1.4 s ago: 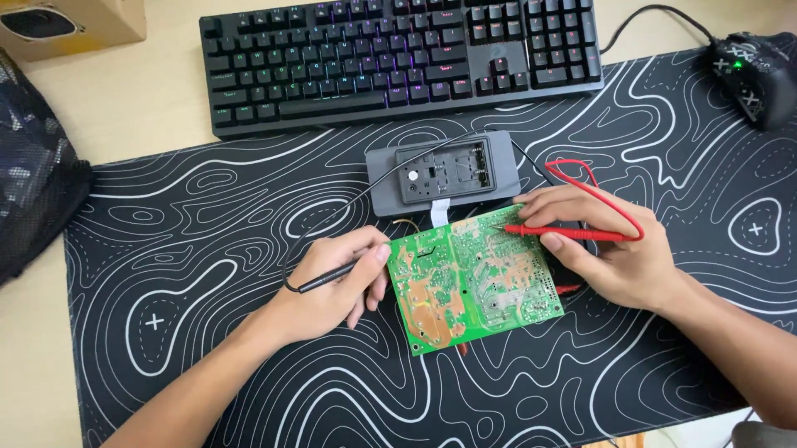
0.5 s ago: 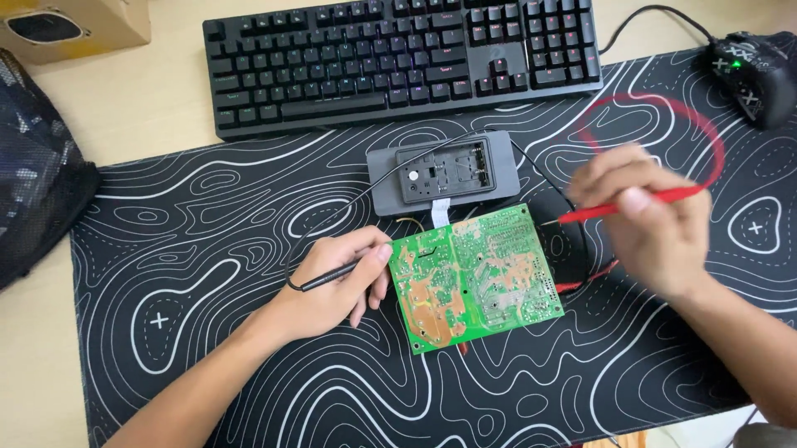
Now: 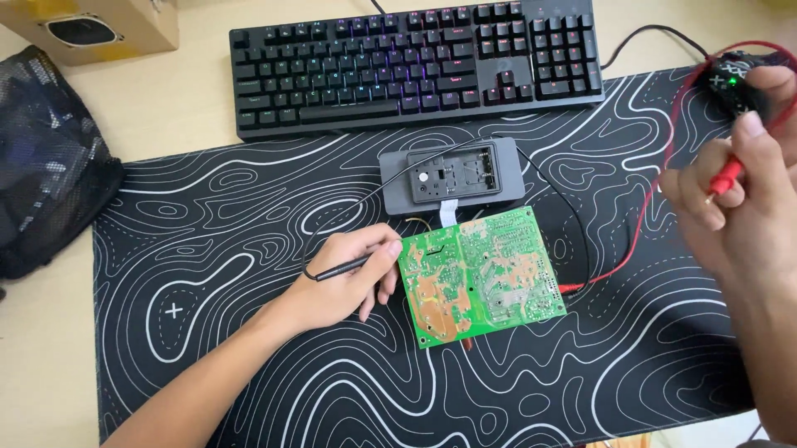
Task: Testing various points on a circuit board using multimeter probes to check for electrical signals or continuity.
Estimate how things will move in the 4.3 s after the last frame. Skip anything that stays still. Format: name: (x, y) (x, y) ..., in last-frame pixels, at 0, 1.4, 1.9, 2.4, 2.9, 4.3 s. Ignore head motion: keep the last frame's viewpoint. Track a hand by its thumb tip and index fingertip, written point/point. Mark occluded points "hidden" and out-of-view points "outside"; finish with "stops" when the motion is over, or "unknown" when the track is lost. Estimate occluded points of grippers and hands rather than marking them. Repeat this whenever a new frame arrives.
red multimeter probe: (735, 167) (491, 208) (542, 260) (545, 248) (541, 260) (566, 240)
black multimeter probe: (347, 266) hidden (360, 221) (360, 221) (360, 221) (351, 237)
left hand: (400, 248)/(399, 272) (478, 221)/(456, 236) (516, 278)/(492, 269) (386, 303)/(372, 325) (400, 253)/(398, 275) (390, 251)/(398, 241)
right hand: (744, 120)/(745, 81) (607, 293)/(569, 250) (536, 275)/(507, 232) (525, 261)/(521, 243) (519, 268)/(516, 251) (543, 245)/(537, 236)

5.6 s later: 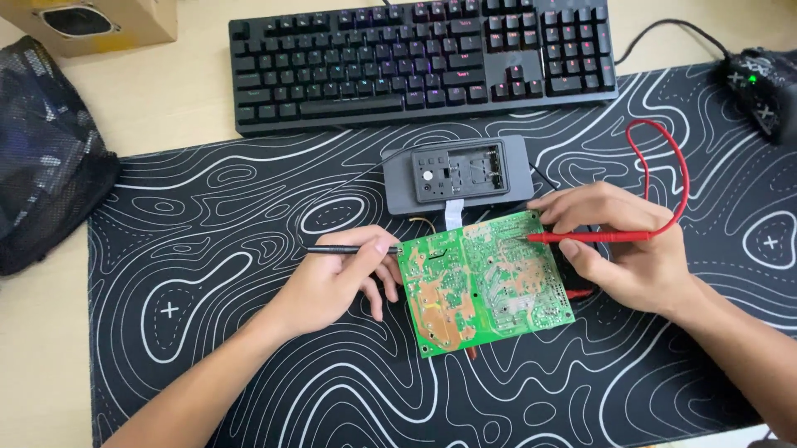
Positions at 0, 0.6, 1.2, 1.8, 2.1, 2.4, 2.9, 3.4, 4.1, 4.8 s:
right hand: (559, 239)/(554, 230) (564, 234)/(559, 227) (557, 230)/(556, 219) (551, 242)/(548, 228) (551, 249)/(547, 233) (551, 249)/(546, 233) (558, 243)/(550, 231) (561, 238)/(552, 227) (560, 234)/(557, 225) (569, 219)/(564, 225)

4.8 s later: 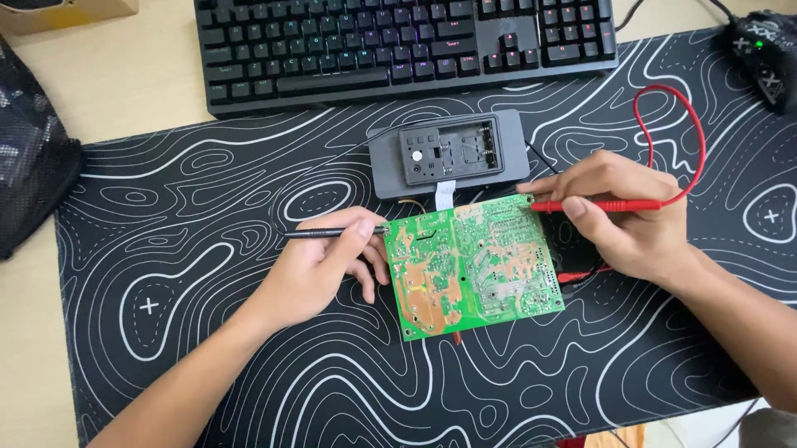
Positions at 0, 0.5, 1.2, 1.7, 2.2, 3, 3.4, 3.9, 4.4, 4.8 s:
red multimeter probe: (594, 207) (589, 211) (561, 224) (582, 214) (569, 228) (568, 241) (573, 240) (579, 239) stops
right hand: (565, 199)/(559, 206) (559, 203)/(556, 209) (534, 222)/(534, 218) (555, 206)/(557, 211) (547, 225)/(528, 211) (528, 236)/(519, 224) (534, 235)/(525, 227) (536, 237)/(529, 228) (540, 235)/(534, 229) (544, 233)/(536, 230)

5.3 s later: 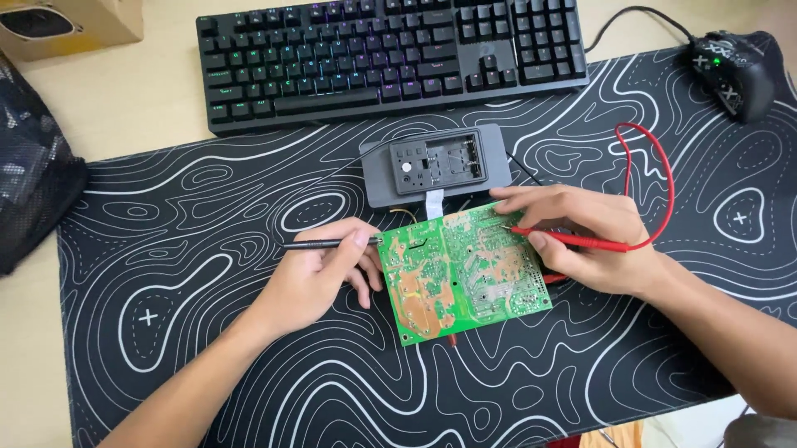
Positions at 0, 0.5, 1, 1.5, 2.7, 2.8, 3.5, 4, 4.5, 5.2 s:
black multimeter probe: (329, 244) (329, 244) (329, 244) (329, 244) (331, 248) (330, 250) (331, 244) (331, 255) (330, 252) (334, 266)
right hand: (529, 234)/(522, 233) (528, 233)/(520, 233) (521, 239)/(510, 233) (519, 241)/(507, 233) (525, 225)/(515, 224) (525, 226)/(516, 225) (526, 217)/(515, 218) (522, 225)/(517, 225) (526, 223)/(518, 217) (530, 228)/(520, 222)

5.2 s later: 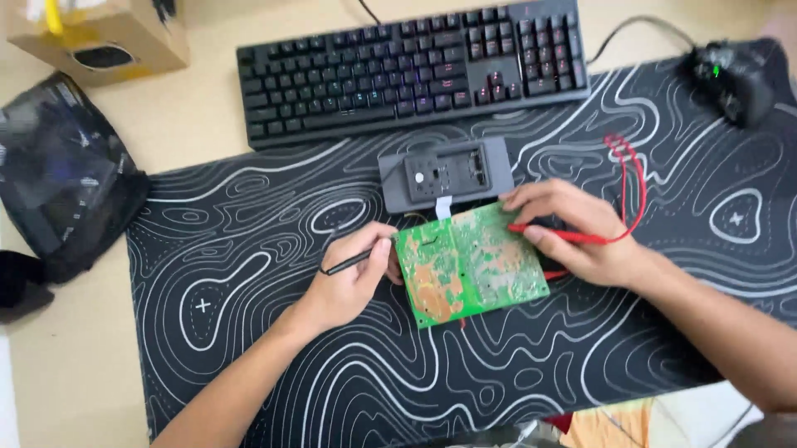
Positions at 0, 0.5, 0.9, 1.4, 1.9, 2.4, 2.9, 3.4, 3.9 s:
red multimeter probe: (558, 234) (561, 233) (557, 236) (556, 237) (553, 243) (545, 245) stops
right hand: (522, 228)/(515, 222) (526, 229)/(518, 222) (524, 230)/(515, 223) (521, 234)/(514, 224) (519, 239)/(512, 231) (510, 239)/(506, 232) stops

